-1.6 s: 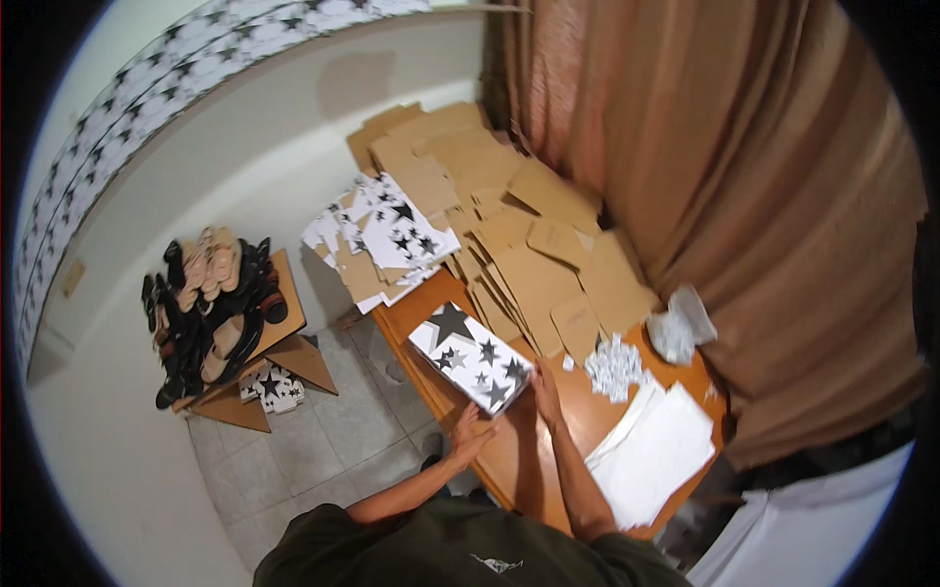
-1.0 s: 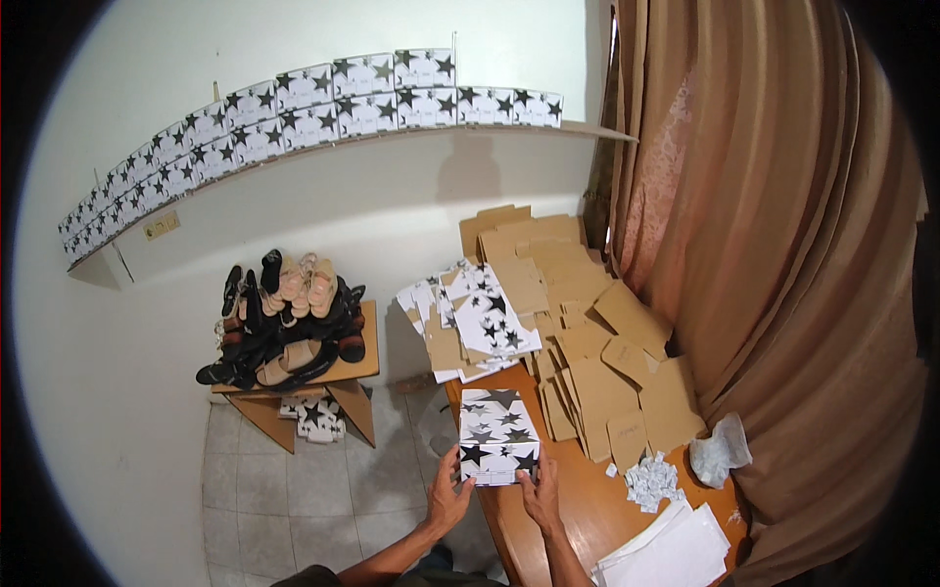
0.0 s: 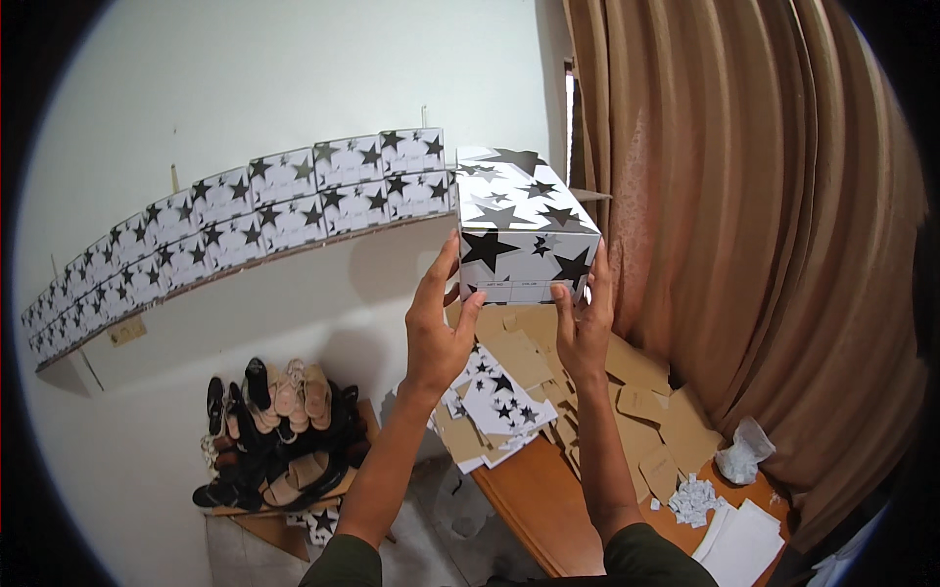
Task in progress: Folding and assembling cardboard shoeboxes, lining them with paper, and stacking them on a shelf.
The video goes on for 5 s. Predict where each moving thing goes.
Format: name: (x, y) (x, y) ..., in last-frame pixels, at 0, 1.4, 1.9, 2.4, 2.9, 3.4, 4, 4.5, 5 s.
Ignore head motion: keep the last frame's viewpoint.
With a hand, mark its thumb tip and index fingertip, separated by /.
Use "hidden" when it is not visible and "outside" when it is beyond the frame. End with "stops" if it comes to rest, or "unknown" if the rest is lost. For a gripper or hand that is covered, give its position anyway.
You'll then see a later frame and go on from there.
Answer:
white shoebox with black stars: (524, 232) (483, 138) (476, 142) (470, 146) hidden hidden hidden hidden hidden
foldable star-patterned cardboard shoebox: (499, 396) (499, 396) (499, 396) (499, 396) (499, 396) (497, 395) (503, 409) (504, 394) (501, 368)
left hand: (481, 296)/(453, 235) (471, 156)/(458, 125) (465, 157)/(462, 140) (470, 187)/(463, 163) (470, 227)/(461, 201) (478, 427)/(471, 413) (493, 454)/(482, 447) (495, 428)/(485, 422) (466, 384)/(465, 392)
right hand: (555, 284)/(599, 240) (512, 147)/(521, 137) (501, 148)/(509, 141) (480, 174)/(489, 159) (495, 221)/(509, 198) (506, 415)/(513, 406) (510, 451)/(516, 439) (512, 435)/(511, 426) (521, 386)/(522, 383)

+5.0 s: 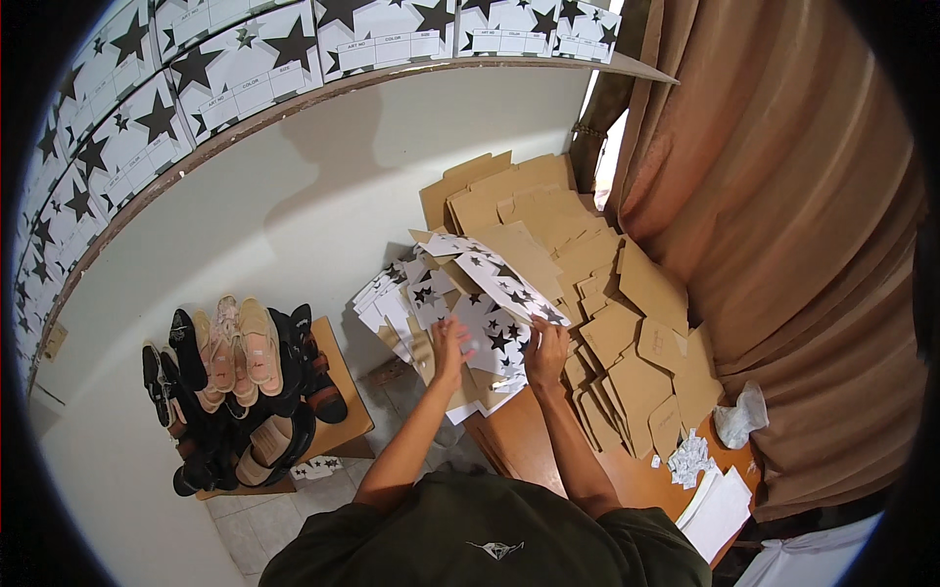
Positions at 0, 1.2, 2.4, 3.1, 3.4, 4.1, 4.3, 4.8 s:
foldable star-patterned cardboard shoebox: (499, 282) (556, 394) outside (686, 556) (689, 545) (708, 527) (706, 524) (694, 527)
left hand: (457, 317)/(452, 319) (550, 420)/(551, 383) outside/(649, 559) (698, 548)/(715, 527) (703, 538)/(723, 519) (725, 525)/(761, 492) (743, 511)/(770, 464) (740, 497)/(749, 470)
right hand: (534, 326)/(536, 323) (510, 463)/(573, 410) outside (670, 553)/(727, 551) (672, 543)/(729, 540) (685, 530)/(740, 526) (684, 529)/(738, 523) (682, 530)/(733, 520)

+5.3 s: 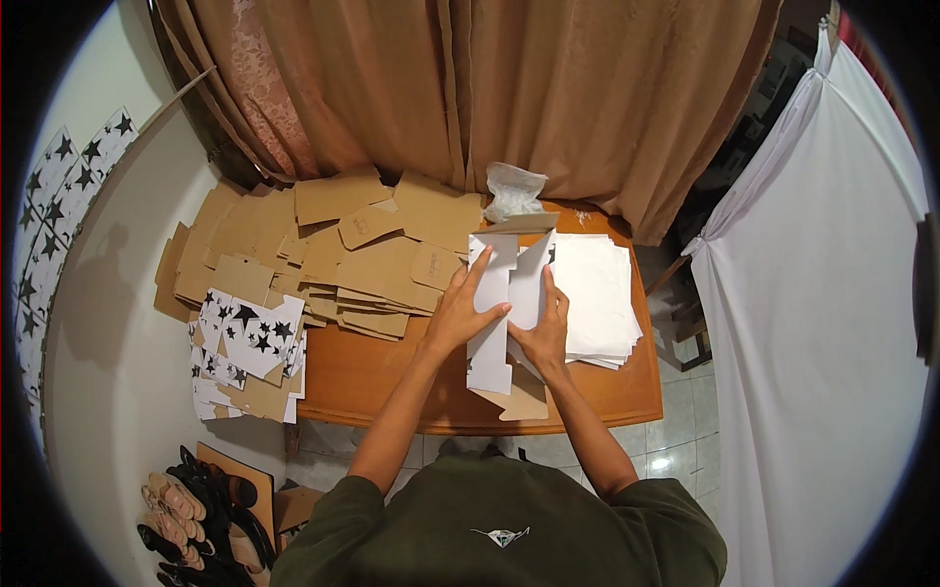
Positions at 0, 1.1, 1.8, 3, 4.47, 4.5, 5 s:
foldable star-patterned cardboard shoebox: (510, 311) (485, 328) (481, 334) (485, 348) (501, 354) stops
left hand: (509, 311)/(491, 246) (485, 322)/(463, 292) (476, 332)/(455, 303) (491, 355)/(475, 326) (503, 360)/(491, 326) (504, 358)/(490, 325) (512, 361)/(489, 320)
right hand: (508, 321)/(552, 267) (493, 399)/(530, 305) (493, 393)/(517, 305) (495, 411)/(500, 384) (499, 385)/(539, 351) (499, 385)/(536, 352) (521, 324)/(541, 303)

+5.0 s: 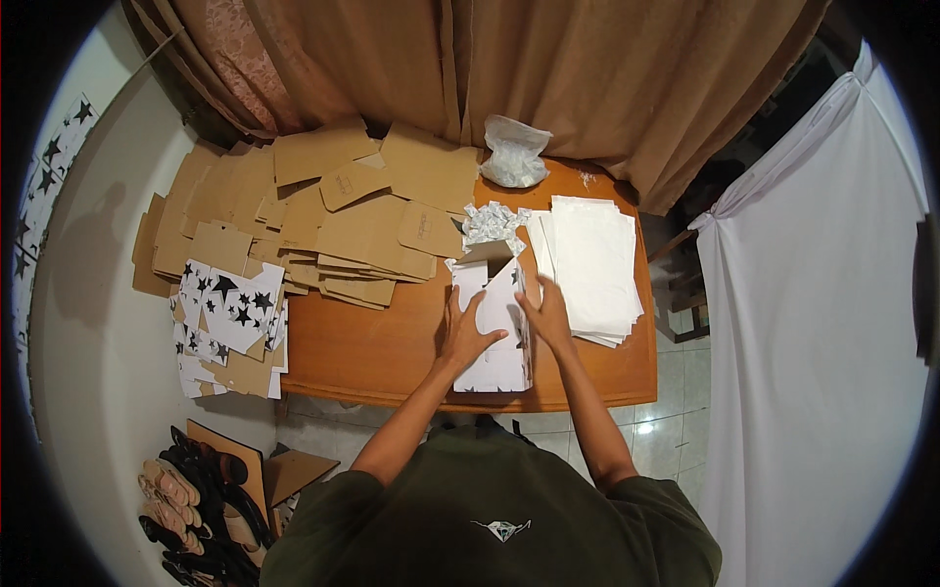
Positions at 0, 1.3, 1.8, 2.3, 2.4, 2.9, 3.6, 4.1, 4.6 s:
foldable star-patterned cardboard shoebox: (491, 323) (440, 312) (441, 311) (441, 310) (442, 309) (485, 287) (490, 283) (484, 310) (474, 307)
left hand: (505, 336)/(482, 291) (448, 323)/(474, 294) (452, 316)/(474, 287) (450, 315)/(467, 285) (450, 310)/(463, 279) (449, 276)/(443, 243) (434, 316)/(420, 298) (434, 338)/(412, 322) (435, 362)/(408, 327)
right hand: (516, 297)/(539, 273) (510, 336)/(503, 299) (499, 333)/(479, 303) (485, 327)/(516, 289) (488, 319)/(536, 292) (513, 302)/(510, 287) (507, 338)/(503, 337) (496, 364)/(494, 345) (507, 361)/(543, 316)

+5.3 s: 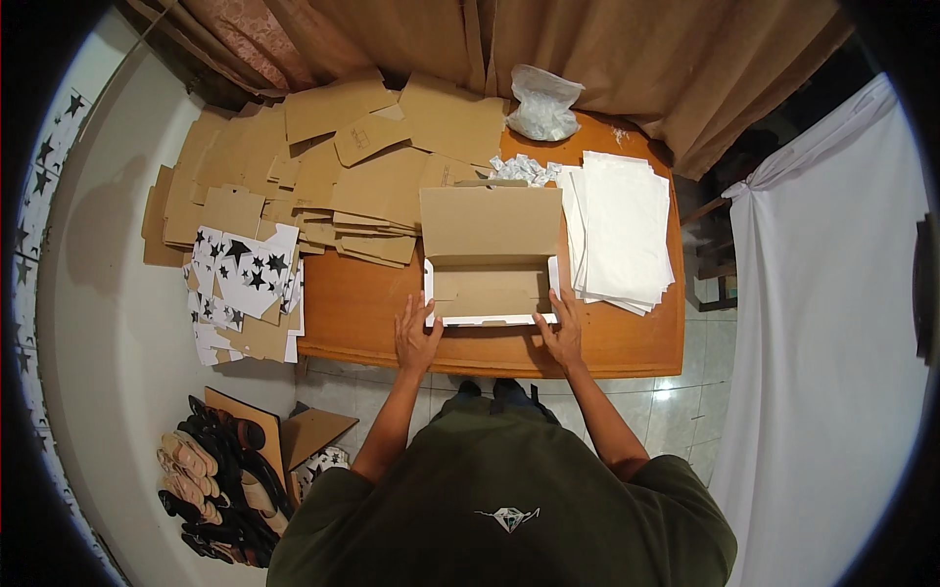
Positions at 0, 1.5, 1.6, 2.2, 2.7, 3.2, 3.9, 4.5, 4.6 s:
foldable star-patterned cardboard shoebox: (491, 273) (514, 260) stops
white lining paper sheet: (624, 229) (624, 229) (626, 232) (647, 246) (631, 276) (536, 287) (501, 282) (495, 276) (495, 275)
left hand: (440, 318)/(433, 300) (605, 292)/(608, 266) (600, 292)/(605, 267) (619, 253)/(621, 249) (578, 300)/(594, 296) (475, 301)/(492, 298) (425, 286)/(404, 264) (465, 286)/(474, 269) (471, 296)/(481, 274)
right hand: (538, 316)/(554, 290) (625, 286)/(633, 265) (621, 289)/(627, 268) (683, 251)/(668, 243) (657, 236)/(636, 231) (582, 258)/(575, 250) (572, 303)/(580, 301) (528, 298)/(527, 266) (524, 301)/(521, 267)

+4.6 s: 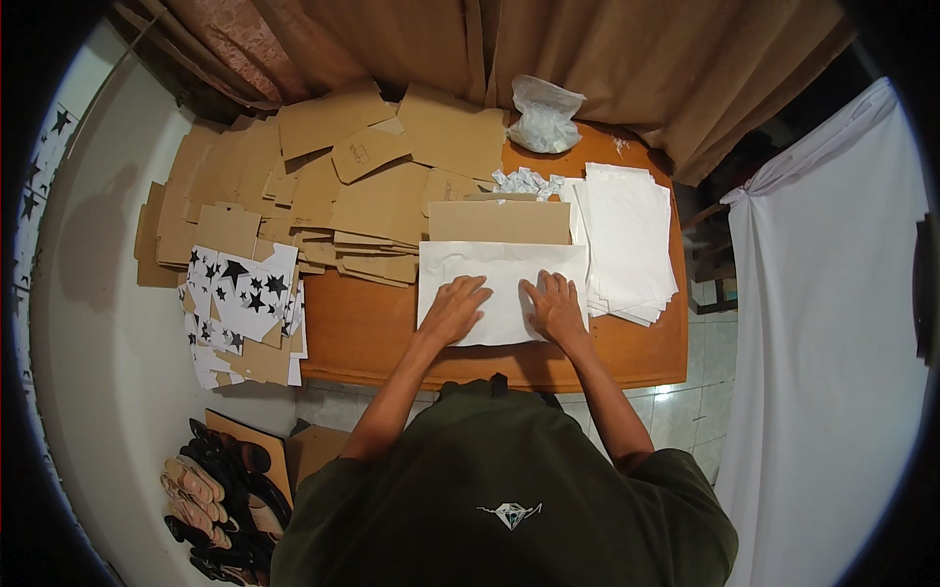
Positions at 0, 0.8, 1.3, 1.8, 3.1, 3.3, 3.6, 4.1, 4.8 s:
foldable star-patterned cardboard shoebox: (499, 226) (498, 279) (491, 283) (423, 299) (413, 298) stops
white lining paper sheet: (502, 293) (497, 316) (491, 321) (443, 328) (421, 326) stops
small white silica gel packet: hidden hidden hidden hidden (526, 232) (530, 235) (540, 246) (486, 297) (418, 350)
left hand: (478, 314)/(487, 291) (467, 327)/(486, 293) (456, 325)/(479, 297) (412, 350)/(421, 312) (522, 236)/(519, 225) (527, 235)/(525, 226) (537, 239)/(534, 231) (479, 306)/(479, 295) (362, 296)/(349, 281)
right hand: (530, 317)/(526, 283) (524, 311)/(503, 289) (517, 314)/(494, 290) (463, 314)/(437, 303) (535, 234)/(541, 223) (536, 235)/(542, 227) (542, 242)/(547, 242) (488, 296)/(487, 288) (432, 267)/(424, 243)

